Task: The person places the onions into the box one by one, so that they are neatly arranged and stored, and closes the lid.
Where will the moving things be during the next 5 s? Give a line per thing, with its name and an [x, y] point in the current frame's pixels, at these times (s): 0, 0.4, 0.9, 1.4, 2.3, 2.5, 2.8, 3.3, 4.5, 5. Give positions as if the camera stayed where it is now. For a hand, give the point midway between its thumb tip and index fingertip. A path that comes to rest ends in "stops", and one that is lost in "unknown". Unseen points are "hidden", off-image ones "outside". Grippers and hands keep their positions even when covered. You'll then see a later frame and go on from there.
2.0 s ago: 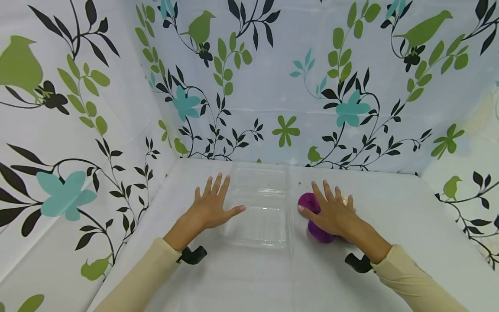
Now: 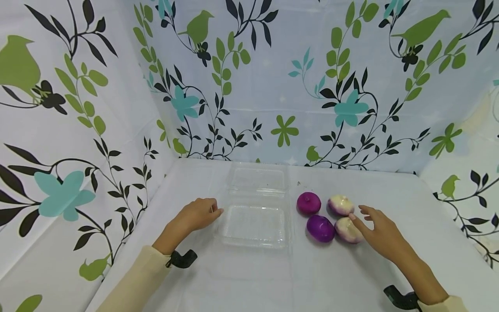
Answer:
cream and purple onion: [348, 230] [348, 230] [349, 230] [349, 230] [349, 230] [350, 228] [349, 222] [323, 207] [270, 202] [253, 204]
right hand: [350, 212] [353, 221] [350, 230] [348, 232] [349, 231] [349, 229] [348, 223] [323, 207] [268, 203] [251, 205]

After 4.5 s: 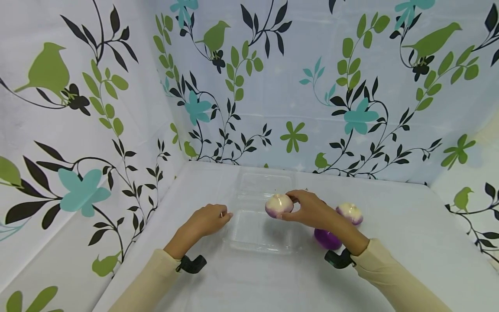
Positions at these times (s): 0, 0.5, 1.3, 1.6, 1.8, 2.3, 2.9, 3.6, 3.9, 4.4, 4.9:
cream and purple onion: [278, 206] [261, 207] [249, 214] stops
right hand: [277, 207] [260, 208] [247, 216] [245, 217] [245, 219] [246, 219] [266, 202] [337, 197] [354, 208] [352, 217] [350, 217]

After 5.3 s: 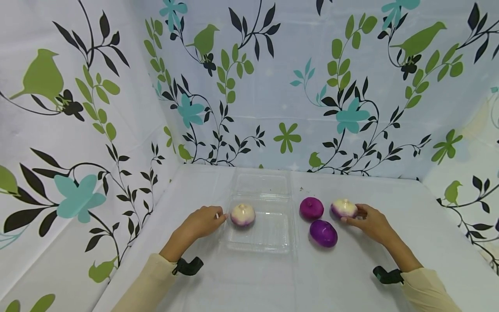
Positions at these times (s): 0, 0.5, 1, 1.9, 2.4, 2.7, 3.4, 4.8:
cream and purple onion: [344, 210] [343, 202] [327, 201] [287, 207] [274, 210] [270, 212] [267, 214] [269, 217]
right hand: [344, 213] [342, 205] [328, 202] [287, 206] [273, 211] [270, 212] [267, 215] [271, 217]

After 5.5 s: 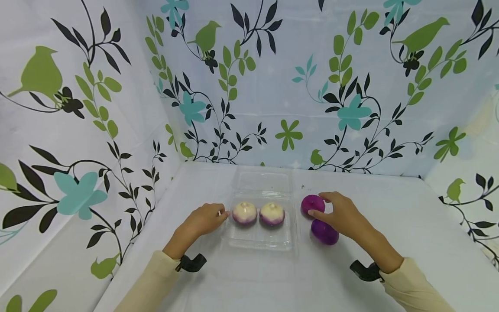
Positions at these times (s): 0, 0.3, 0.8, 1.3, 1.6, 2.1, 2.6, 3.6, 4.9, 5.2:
dark purple onion: [324, 232] [324, 232] [325, 231] [325, 230] [325, 230] [324, 231] [321, 226] [292, 215] [246, 224] [243, 225]
right hand: [309, 204] [321, 216] [323, 227] [324, 230] [323, 231] [322, 231] [320, 225] [291, 215] [244, 225] [240, 224]

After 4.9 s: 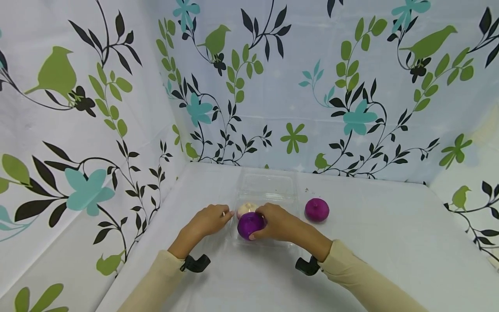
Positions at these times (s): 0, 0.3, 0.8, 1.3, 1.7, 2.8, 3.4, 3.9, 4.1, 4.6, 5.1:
right hand: [249, 226] [244, 225] [240, 224] [242, 224] [248, 220] [315, 205] [315, 209] [316, 208] [316, 209] [317, 207] [308, 209]

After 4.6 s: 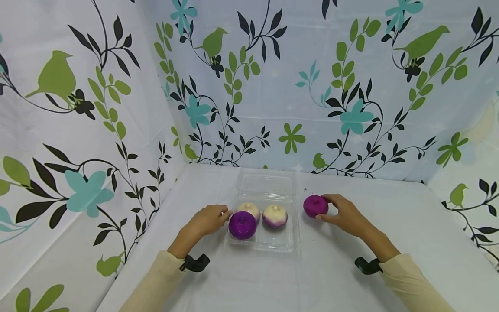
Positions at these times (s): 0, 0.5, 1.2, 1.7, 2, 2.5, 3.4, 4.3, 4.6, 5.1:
magenta onion: [316, 206] [307, 208] [293, 220] [287, 228] [285, 230] [286, 230] [285, 230] [285, 230] [287, 236] [287, 238]
left hand: [226, 217] [226, 217] [226, 217] [226, 217] [226, 217] [226, 217] [229, 183] [232, 176] [228, 176] [223, 182]
right hand: [314, 207] [306, 209] [292, 220] [285, 227] [283, 229] [284, 228] [297, 188] [295, 180] [302, 174] [305, 185]

